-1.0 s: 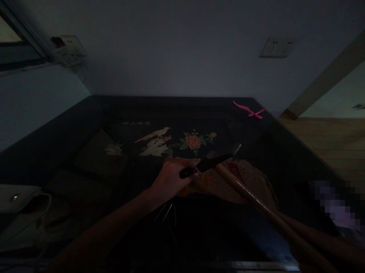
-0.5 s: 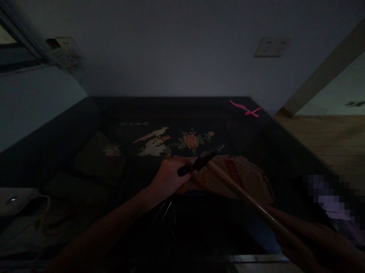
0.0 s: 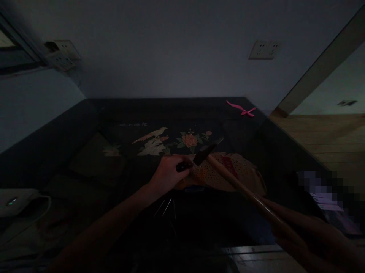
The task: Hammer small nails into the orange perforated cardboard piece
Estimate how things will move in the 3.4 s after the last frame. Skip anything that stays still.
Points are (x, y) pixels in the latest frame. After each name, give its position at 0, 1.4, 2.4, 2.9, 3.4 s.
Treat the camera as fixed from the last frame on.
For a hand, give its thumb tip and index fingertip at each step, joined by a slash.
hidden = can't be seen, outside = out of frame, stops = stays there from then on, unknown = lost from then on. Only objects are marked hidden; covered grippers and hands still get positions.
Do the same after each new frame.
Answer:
wooden-handled hammer: (237, 184) (235, 188) (234, 189) (243, 188) (247, 179)
left hand: (190, 168)/(193, 166) (190, 168)/(193, 165) (190, 168)/(193, 166) (190, 167)/(193, 167) (159, 172)/(161, 169)
right hand: (274, 230)/(261, 202) (272, 243)/(256, 205) (273, 239)/(258, 205) (276, 237)/(260, 204) (264, 227)/(254, 200)

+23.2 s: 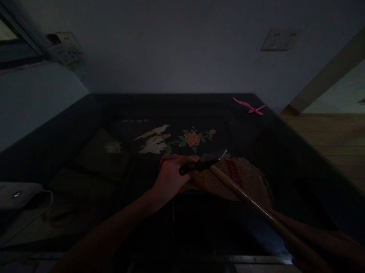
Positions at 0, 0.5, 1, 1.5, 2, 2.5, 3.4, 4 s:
wooden-handled hammer: hidden hidden hidden (254, 193) (246, 190) (242, 191) (241, 178) (249, 180)
left hand: (192, 170)/(198, 164) (195, 170)/(199, 162) (196, 179)/(198, 160) (184, 176)/(185, 165) (182, 171)/(185, 170) (181, 172)/(184, 169) (174, 224)/(175, 223) (176, 228)/(175, 231)

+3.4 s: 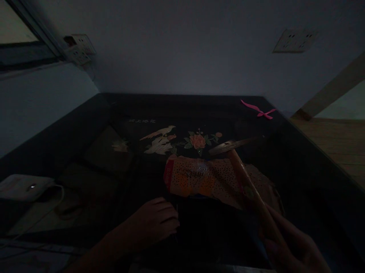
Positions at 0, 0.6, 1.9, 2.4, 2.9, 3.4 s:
wooden-handled hammer: (249, 185) (257, 188) (253, 180) stops
small metal nail: (177, 235) (177, 235) (209, 170) stops
left hand: (177, 228)/(179, 227) (179, 233)/(179, 235) (206, 170)/(209, 169) stops
right hand: (265, 234)/(256, 205) (272, 239)/(265, 210) (270, 224)/(261, 200) stops

